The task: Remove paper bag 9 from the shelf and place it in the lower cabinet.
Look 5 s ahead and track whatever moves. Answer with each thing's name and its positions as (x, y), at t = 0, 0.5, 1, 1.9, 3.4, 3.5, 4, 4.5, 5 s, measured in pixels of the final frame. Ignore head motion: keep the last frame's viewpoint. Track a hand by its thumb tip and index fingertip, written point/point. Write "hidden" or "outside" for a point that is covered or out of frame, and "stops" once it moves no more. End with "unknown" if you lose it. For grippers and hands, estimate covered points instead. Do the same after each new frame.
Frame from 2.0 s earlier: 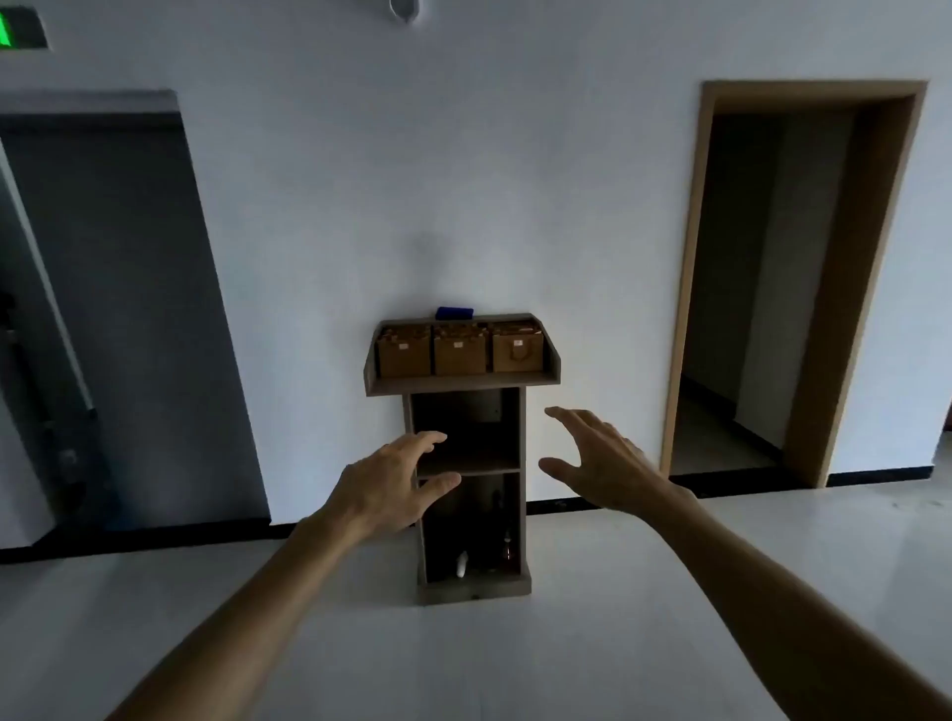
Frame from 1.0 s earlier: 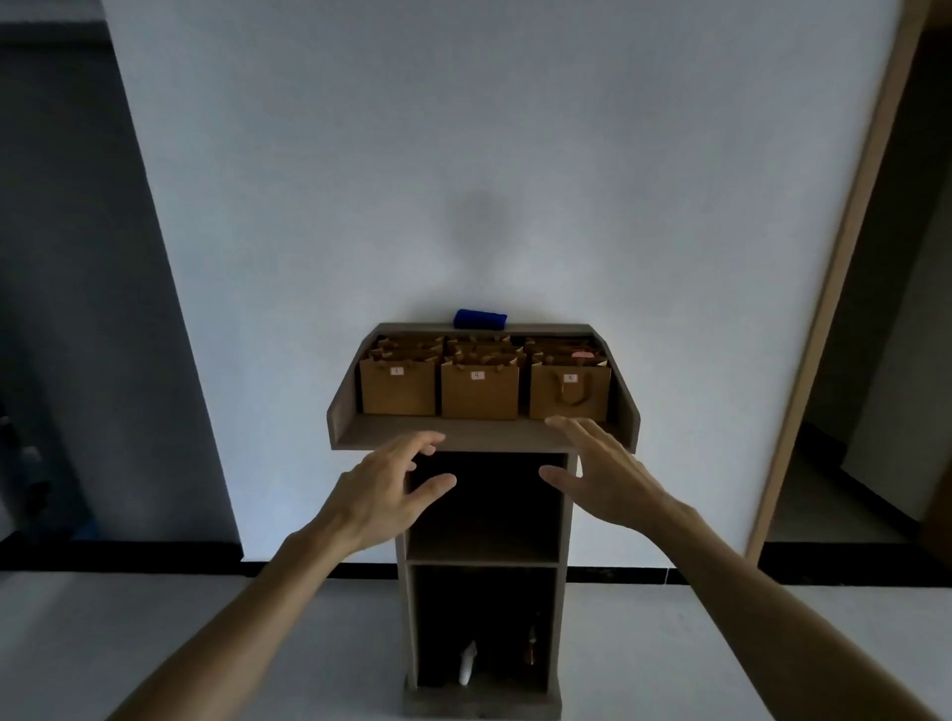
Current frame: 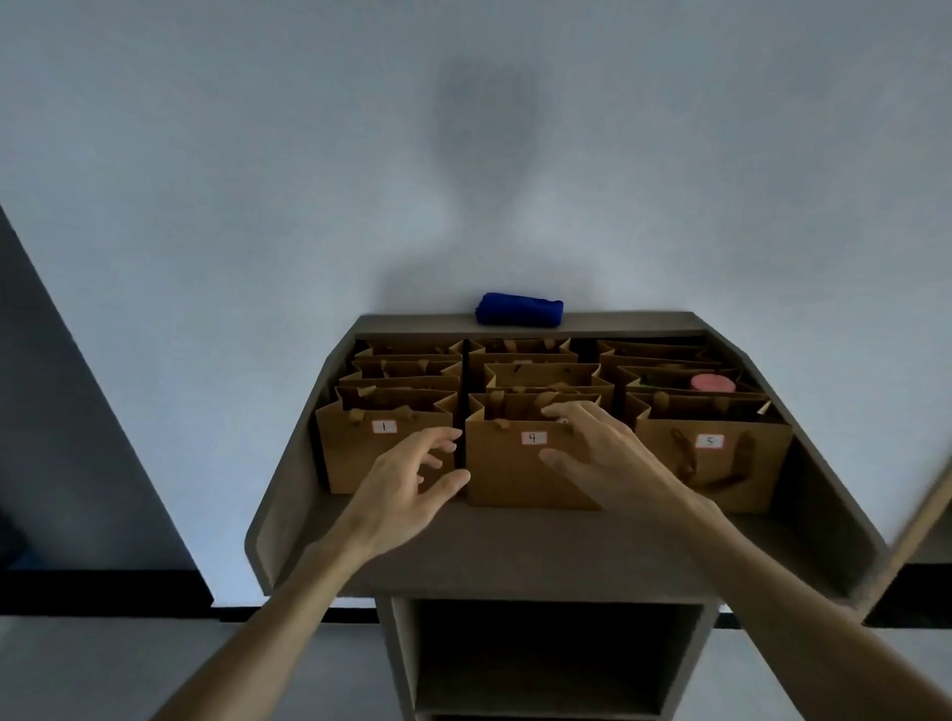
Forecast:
left hand: (468, 471)/(460, 427) (378, 376)/(381, 359) (361, 365)/(367, 354) (356, 352)/(364, 347) (391, 347)/(390, 344) (387, 352)/(389, 357) (372, 353)/(387, 345) (374, 353)/(388, 357) (366, 372)/(370, 380)
right hand: (541, 449)/(542, 402) (452, 372)/(447, 357) (412, 391)/(411, 390) (414, 374)/(411, 375) (426, 349)/(428, 358) (423, 355)/(423, 364) (447, 349)/(437, 343) (446, 358)/(438, 357) (437, 377)/(435, 384)

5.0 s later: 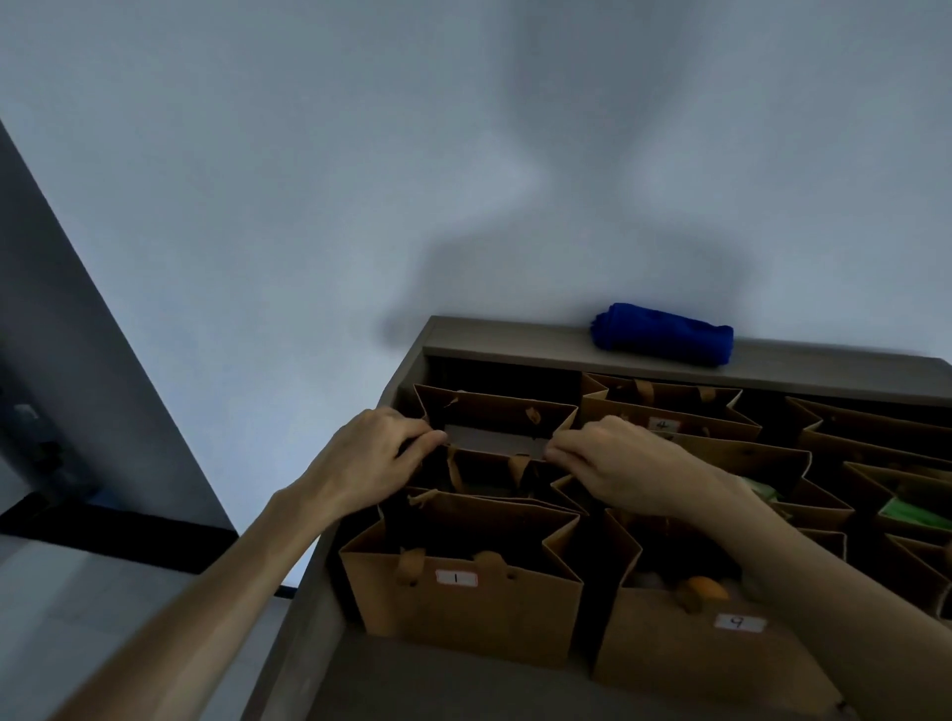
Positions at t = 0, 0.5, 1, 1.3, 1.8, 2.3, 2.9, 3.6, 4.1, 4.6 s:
brown paper bag labeled 9: (721, 624) (721, 624) (721, 624) (721, 624) (721, 624) (718, 628) (716, 650) (749, 641) outside outside
left hand: (440, 434)/(442, 440) (464, 403)/(468, 405) (627, 394)/(623, 379) (647, 430)/(640, 425) (643, 417)/(641, 396) (699, 590)/(691, 537) (686, 683)/(682, 624) (699, 636)/(676, 514) outside/(686, 553) outside/(617, 701)
right hand: (545, 452)/(539, 457) (577, 413)/(559, 408) (727, 416)/(717, 417) (738, 447)/(721, 444) (751, 433)/(729, 414) (807, 563)/(772, 537) (828, 717)/(784, 615) (866, 658)/(828, 637) outside outside

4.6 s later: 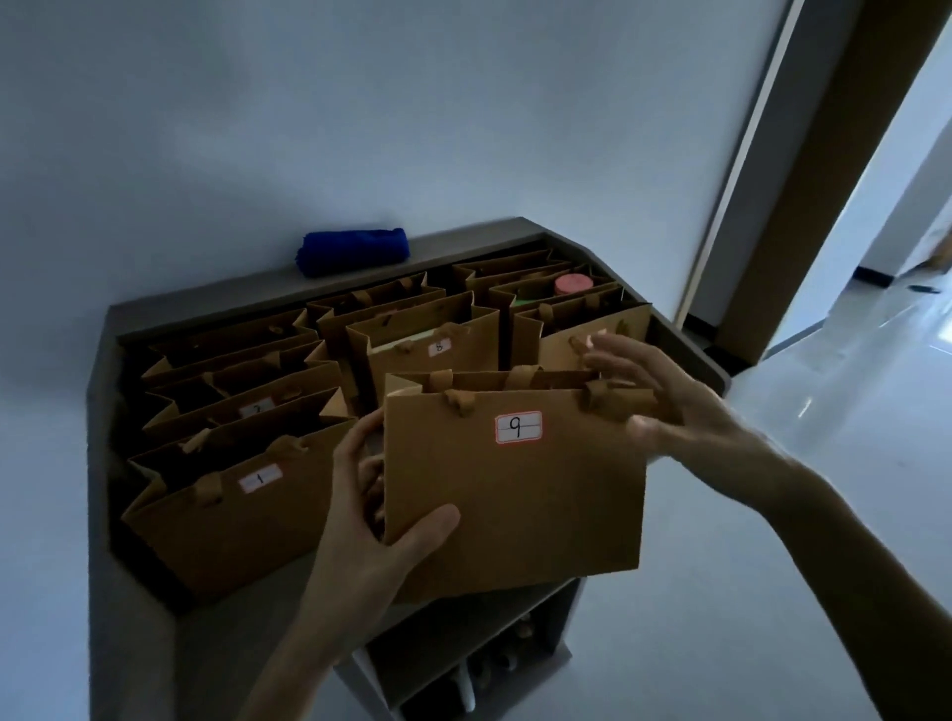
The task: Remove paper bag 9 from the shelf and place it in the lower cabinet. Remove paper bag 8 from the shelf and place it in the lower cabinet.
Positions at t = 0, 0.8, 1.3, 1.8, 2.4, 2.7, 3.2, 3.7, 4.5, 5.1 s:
brown paper bag labeled 9: (515, 483) (603, 650) (525, 589) (518, 569) (530, 557) (552, 551) (546, 541) (565, 554) stops
left hand: (464, 528)/(372, 413) (584, 699)/(517, 597) (486, 590)/(462, 559) (487, 580)/(456, 541) (507, 563)/(479, 524) (526, 554)/(513, 518) (536, 562)/(517, 521) (523, 560)/(521, 541) (565, 604)/(568, 591) (544, 511)/(555, 497)
right hand: (627, 428)/(589, 344) (652, 661)/(634, 599) (559, 596)/(559, 544) (550, 585)/(552, 536) (552, 605)/(580, 545) (568, 593)/(590, 563) (573, 562)/(598, 554) (573, 578)/(580, 583) (594, 513)/(599, 512) (584, 397)/(591, 392)

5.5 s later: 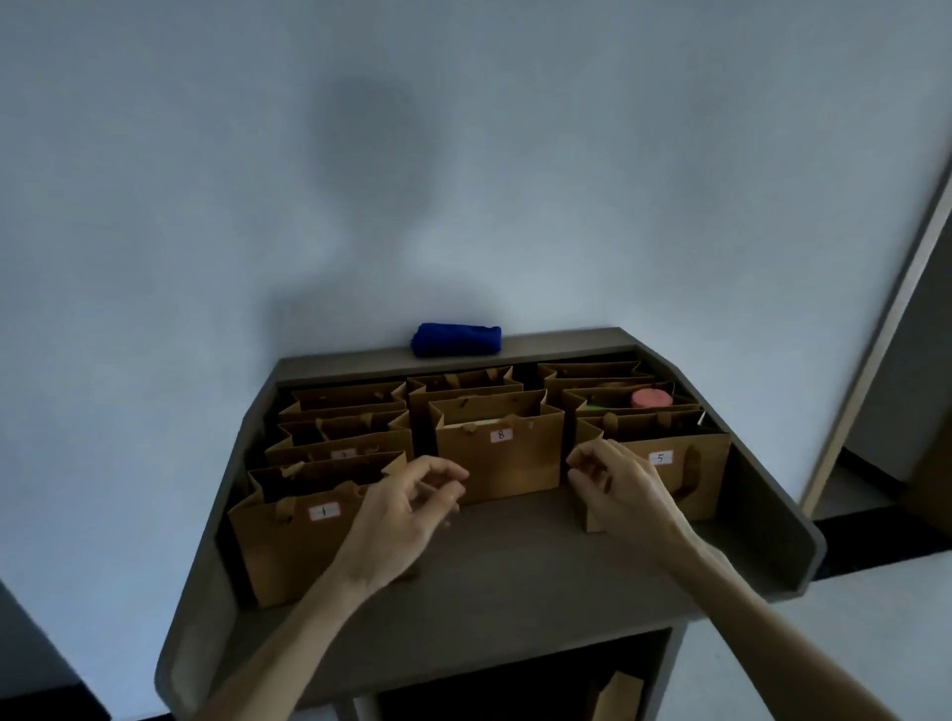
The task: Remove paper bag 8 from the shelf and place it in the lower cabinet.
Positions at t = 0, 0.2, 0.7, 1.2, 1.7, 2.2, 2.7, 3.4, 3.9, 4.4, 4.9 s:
brown paper bag labeled 8: (500, 449) (500, 449) (492, 450) (501, 459) (489, 460) (489, 467) (484, 472) (515, 516) (538, 534) (580, 548) (580, 571)
left hand: (459, 489)/(466, 476) (447, 432)/(455, 421) (454, 392)/(456, 381) (464, 411)/(469, 393) (465, 414)/(470, 395) (458, 402)/(460, 386) (458, 404)/(459, 386) (486, 413)/(490, 410) (511, 425)/(510, 421) (511, 486)/(513, 482) (546, 553)/(514, 519)
right hand: (571, 474)/(568, 462) (548, 435)/(542, 410) (510, 434)/(504, 416) (538, 508)/(520, 479) (503, 442)/(494, 425) (506, 494)/(551, 414) (505, 498)/(543, 438) (532, 549)/(563, 494) (565, 576)/(595, 510) (622, 584)/(636, 517) (618, 567)/(633, 529)

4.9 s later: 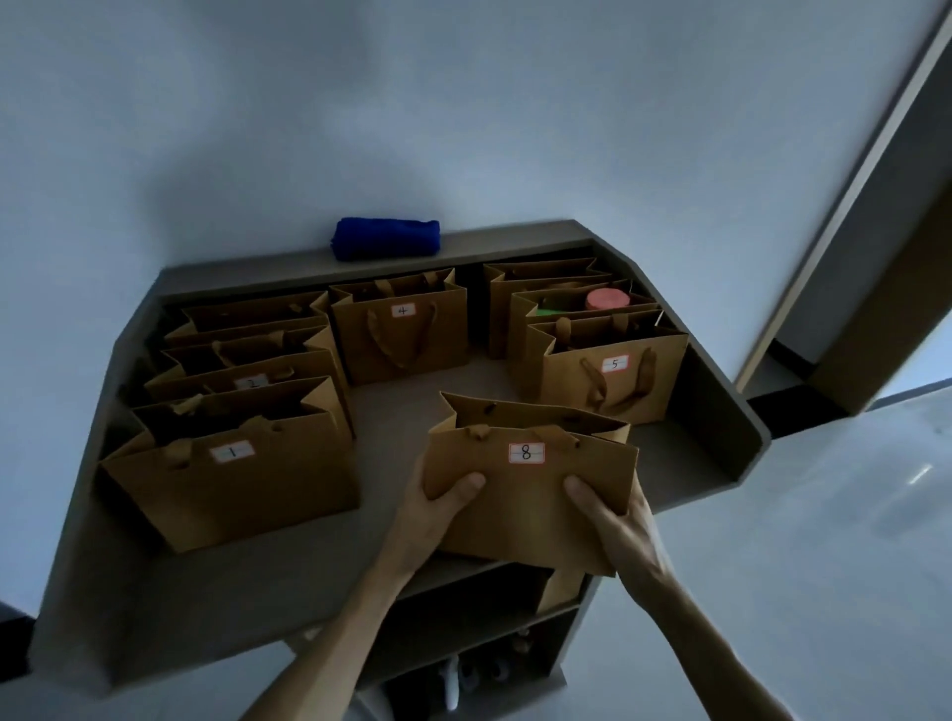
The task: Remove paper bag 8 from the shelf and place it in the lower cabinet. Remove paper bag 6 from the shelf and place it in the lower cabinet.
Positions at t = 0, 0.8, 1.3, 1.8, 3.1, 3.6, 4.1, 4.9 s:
brown paper bag labeled 8: (530, 488) (618, 680) (508, 654) (468, 615) (494, 571) (500, 549) (501, 564) (517, 580)
left hand: (493, 482)/(458, 442) (558, 655)/(542, 613) (469, 657)/(455, 602) (438, 615)/(430, 588) (463, 575)/(460, 556) (478, 569)/(468, 538) (475, 590)/(477, 570) (488, 670)/(502, 667)
right hand: (571, 487)/(585, 442) (677, 710)/(673, 636) (547, 662)/(558, 623) (495, 632)/(507, 606) (498, 670)/(502, 641) (503, 645)/(501, 616) (511, 656)/(503, 626) (572, 594)/(568, 581)

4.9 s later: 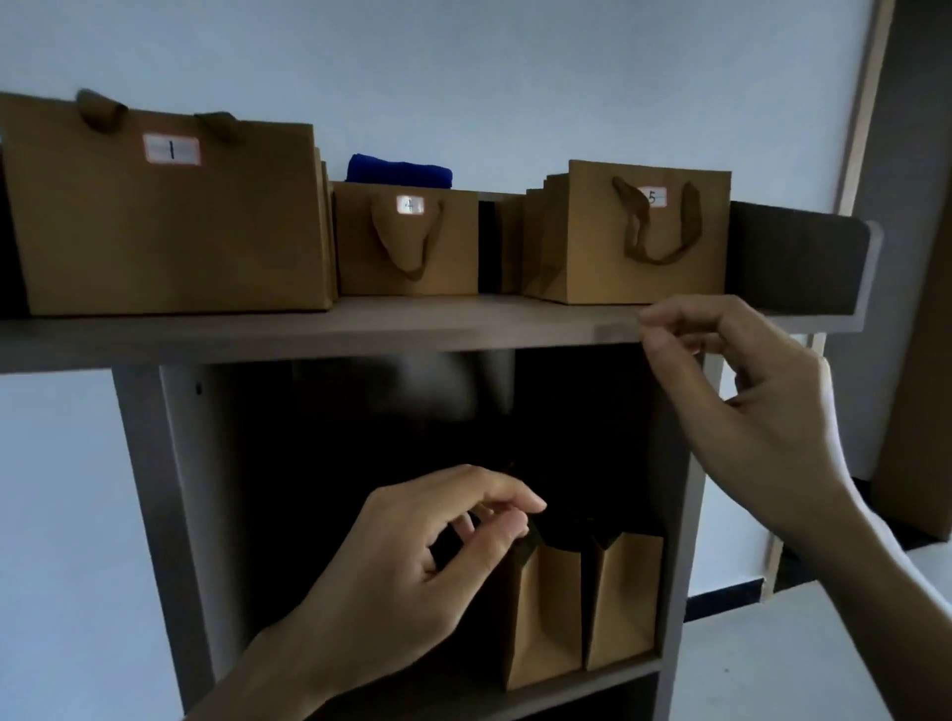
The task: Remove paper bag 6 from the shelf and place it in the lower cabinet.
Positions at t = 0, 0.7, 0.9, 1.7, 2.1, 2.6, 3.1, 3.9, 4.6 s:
brown paper bag labeled 5: (643, 235) (643, 235) (643, 235) (641, 216) (648, 195) (600, 191) (614, 168) (438, 178) (434, 154)
brown paper bag labeled 6: (599, 185) (599, 185) (599, 185) (599, 185) (599, 185) (599, 185) (599, 185) (597, 205) (609, 222)
left hand: (517, 514)/(544, 504) outside outside (586, 106)/(578, 94) (573, 135)/(567, 142) (514, 110)/(519, 140) (571, 102)/(574, 121) (416, 154)/(431, 163) (562, 127)/(564, 127)
right hand: (658, 340)/(647, 318) outside outside (666, 140)/(649, 156) (653, 144)/(643, 159) (641, 148)/(623, 157) (670, 164)/(653, 168) (623, 148)/(611, 148) (648, 179)/(634, 184)

